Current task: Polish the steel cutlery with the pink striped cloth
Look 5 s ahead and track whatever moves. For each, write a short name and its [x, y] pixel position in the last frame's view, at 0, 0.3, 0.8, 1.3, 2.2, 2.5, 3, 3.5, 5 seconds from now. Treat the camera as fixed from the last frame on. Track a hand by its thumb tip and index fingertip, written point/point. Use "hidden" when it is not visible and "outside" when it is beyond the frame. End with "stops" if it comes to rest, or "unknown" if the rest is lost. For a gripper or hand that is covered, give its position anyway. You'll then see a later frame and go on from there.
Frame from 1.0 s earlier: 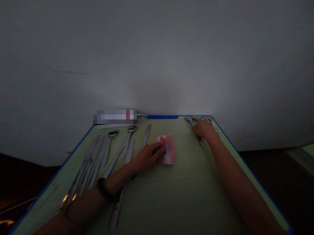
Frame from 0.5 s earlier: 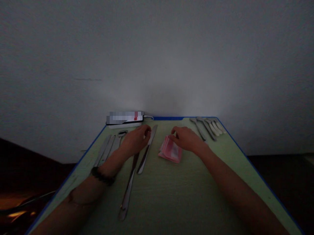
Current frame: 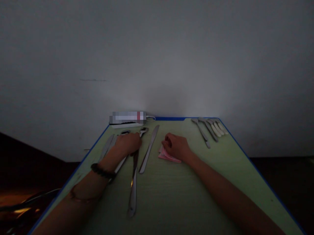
pink striped cloth: [168, 154] [167, 153] [169, 153] [169, 154] [169, 153] [168, 154] [167, 155] [167, 152] [174, 139]
small steel spoon: [141, 135] [145, 139] [155, 149] [149, 142] [149, 144] [147, 138] [145, 137] [149, 136] [156, 136]
steel table knife: [149, 149] [149, 149] [149, 149] [149, 149] [149, 149] [154, 135] [151, 130] [154, 131] [146, 147]
left hand: [141, 140]/[137, 141] [146, 142]/[143, 144] [157, 151]/[154, 151] [151, 144]/[148, 144] [138, 134]/[132, 120] [156, 147]/[150, 146] [145, 147]/[146, 139] [149, 149]/[150, 144] [150, 152]/[149, 152]
right hand: [164, 143]/[166, 141] [166, 139]/[168, 139] [171, 142]/[171, 141] [170, 142]/[171, 141] [169, 142]/[169, 141] [167, 142]/[169, 142] [168, 142]/[169, 142] [168, 142]/[169, 141] [176, 132]/[174, 134]

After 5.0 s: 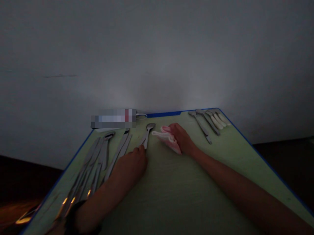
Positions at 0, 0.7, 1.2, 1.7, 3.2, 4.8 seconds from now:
pink striped cloth: [168, 138] [162, 149] [162, 145] [164, 143] hidden [174, 137]
small steel spoon: [148, 136] [146, 137] [140, 134] [163, 148] [172, 138] [169, 139]
left hand: [142, 156]/[141, 156] [140, 154]/[138, 154] [136, 144]/[131, 149] [161, 160]/[157, 162] [166, 159]/[164, 168] [164, 154]/[163, 157]
right hand: [170, 129]/[169, 133] [176, 131]/[168, 127] [178, 128]/[176, 129] [174, 127]/[178, 127] unknown

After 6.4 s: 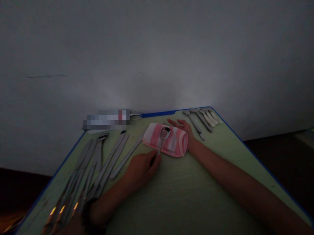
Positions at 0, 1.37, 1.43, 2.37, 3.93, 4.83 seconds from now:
pink striped cloth: [167, 140] [165, 139] [166, 138] [170, 151] [161, 135] [159, 134]
small steel spoon: [161, 142] [159, 138] [159, 137] [156, 138] [157, 152] [159, 151]
left hand: [160, 157]/[155, 165] [155, 153]/[152, 160] [154, 151]/[151, 159] [153, 150]/[151, 159] [159, 158]/[155, 165] [159, 157]/[162, 154]
right hand: [177, 121]/[170, 120] [171, 122]/[169, 126] [173, 122]/[169, 125] [165, 133]/[162, 132] [163, 129]/[160, 133] unknown

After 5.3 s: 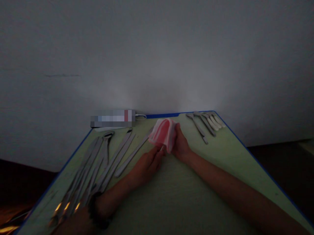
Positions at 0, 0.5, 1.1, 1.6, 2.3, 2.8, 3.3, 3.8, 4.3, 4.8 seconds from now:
pink striped cloth: [163, 134] [165, 134] [167, 132] [167, 131] [159, 139] [170, 129] [171, 130] [168, 133] [165, 132] [172, 133]
small steel spoon: [162, 149] [163, 150] [160, 146] [161, 146] [167, 136] [166, 145] [166, 144] [162, 144] [162, 146] [162, 142]
left hand: [163, 153]/[166, 156] [164, 156]/[167, 154] [160, 150]/[163, 154] [161, 154]/[163, 156] [165, 160]/[167, 156] [163, 159]/[161, 165] [161, 155]/[163, 161] [160, 150]/[160, 158] [162, 151]/[161, 160] [158, 150]/[158, 158]
right hand: [178, 122]/[160, 129] [174, 125]/[167, 134] [170, 130]/[170, 126] [175, 124]/[170, 128] [167, 132]/[161, 138] [178, 122]/[173, 124] [175, 124]/[172, 123] [178, 125]/[171, 128] [175, 125]/[169, 128] [173, 129]/[171, 123]

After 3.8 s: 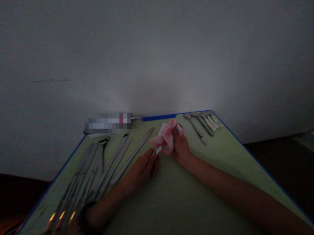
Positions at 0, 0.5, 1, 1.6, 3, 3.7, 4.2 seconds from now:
pink striped cloth: [166, 136] [163, 135] [170, 136] [162, 139] [158, 138] stops
small steel spoon: [160, 148] [159, 150] [160, 147] [165, 140] [164, 133] stops
left hand: [157, 155]/[158, 163] [159, 156]/[159, 165] [155, 155]/[156, 163] [161, 160]/[160, 164] [158, 157]/[156, 166] [157, 154]/[153, 168] [158, 153]/[153, 164]
right hand: [175, 127]/[168, 130] [173, 128]/[166, 130] [171, 132]/[169, 125] [166, 132]/[162, 139] [158, 143]/[157, 138] [158, 142]/[157, 142] [159, 140]/[158, 143]

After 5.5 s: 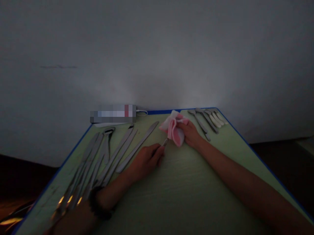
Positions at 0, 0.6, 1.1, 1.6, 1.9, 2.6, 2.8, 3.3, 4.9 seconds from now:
pink striped cloth: [174, 127] [168, 132] [173, 126] [170, 130] [173, 126] [166, 131] [167, 132] [166, 134] [173, 120]
small steel spoon: [166, 142] [169, 137] [166, 140] [165, 140] [167, 141] [165, 141] [165, 141] [168, 132] [165, 138]
left hand: [164, 148]/[161, 160] [165, 150]/[163, 159] [162, 146]/[163, 156] [162, 147]/[160, 158] [163, 149]/[162, 157] [163, 149]/[164, 156] [164, 149]/[162, 156] [160, 144]/[159, 154] [158, 143]/[159, 153]
right hand: [175, 123]/[174, 120] [175, 121]/[169, 126] [177, 120]/[176, 118] [174, 122]/[172, 122] [184, 117]/[175, 121] [177, 121]/[172, 126] [175, 121]/[173, 125] [171, 123]/[169, 128] [182, 114]/[176, 117]

